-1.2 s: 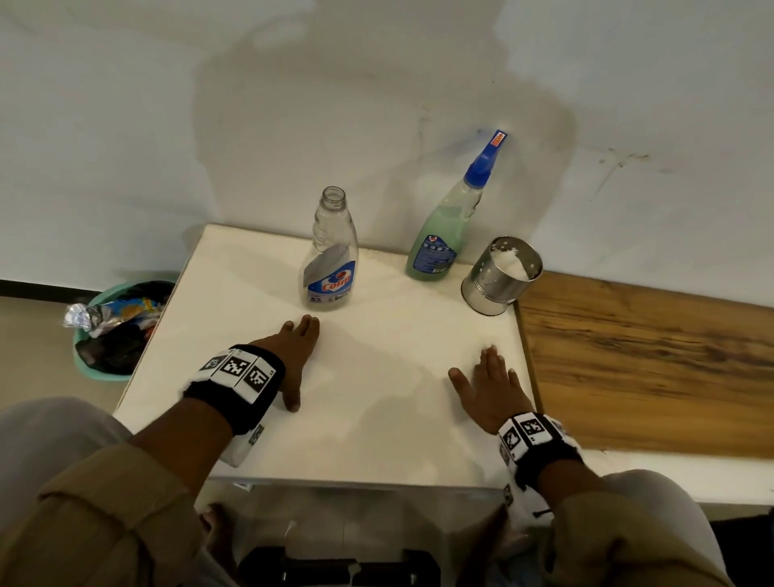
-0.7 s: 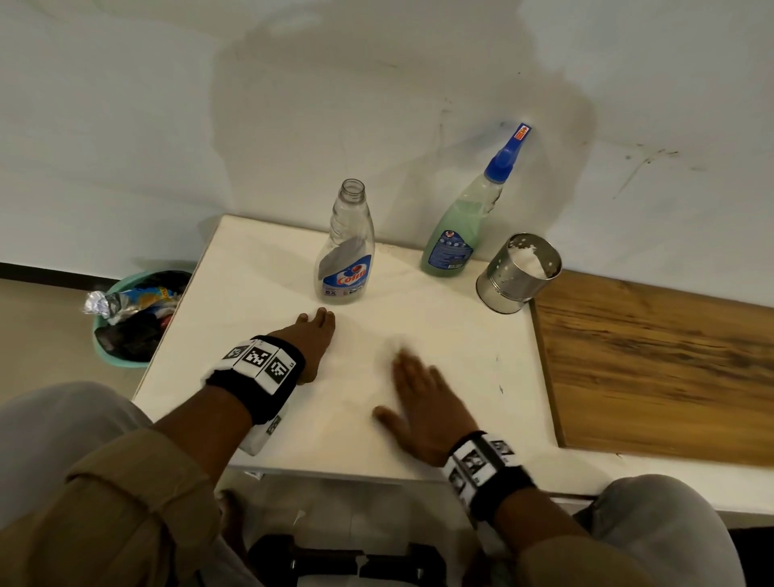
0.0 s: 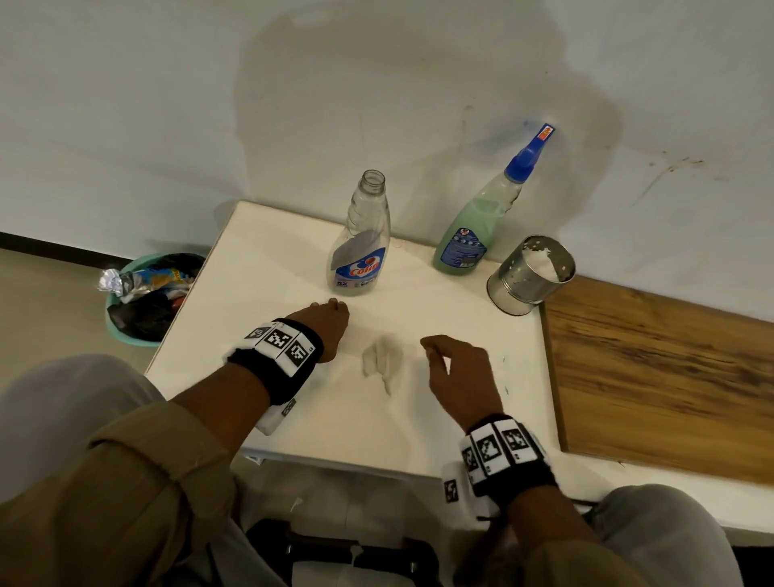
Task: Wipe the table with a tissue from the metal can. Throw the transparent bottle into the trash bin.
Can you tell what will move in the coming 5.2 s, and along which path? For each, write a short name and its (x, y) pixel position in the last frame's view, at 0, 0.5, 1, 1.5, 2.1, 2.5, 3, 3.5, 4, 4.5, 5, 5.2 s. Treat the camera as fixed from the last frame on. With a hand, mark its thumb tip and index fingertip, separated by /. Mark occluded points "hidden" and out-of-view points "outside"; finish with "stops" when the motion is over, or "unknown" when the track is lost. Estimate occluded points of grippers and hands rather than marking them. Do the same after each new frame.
small white tissue: (382, 361) (382, 361) (382, 361) (382, 361) (405, 385) (335, 346) (56, 230) hidden hidden hidden hidden hidden
transparent plastic bottle: (362, 238) (362, 238) (362, 238) (362, 238) (362, 238) (362, 238) (362, 238) (362, 238) (362, 238) (242, 206) (133, 217) (135, 236)
left hand: (323, 345)/(339, 301) (338, 348)/(350, 324) (342, 345)/(350, 323) (355, 358)/(362, 324) (373, 379)/(376, 369) (358, 333)/(356, 323) (61, 248)/(78, 248) (95, 218)/(104, 219) (296, 228)/(296, 218) (109, 199)/(106, 198) (13, 181)/(15, 186) outside/(3, 179)
right hand: (425, 353)/(417, 342) (376, 412)/(362, 376) (427, 351)/(474, 336) (431, 379)/(408, 358) (390, 389)/(379, 363) (354, 343)/(357, 324) (176, 241)/(168, 232) (191, 236)/(177, 230) (364, 196)/(382, 141) (216, 155)/(224, 125) (101, 182)/(113, 163) (96, 202)/(115, 180)

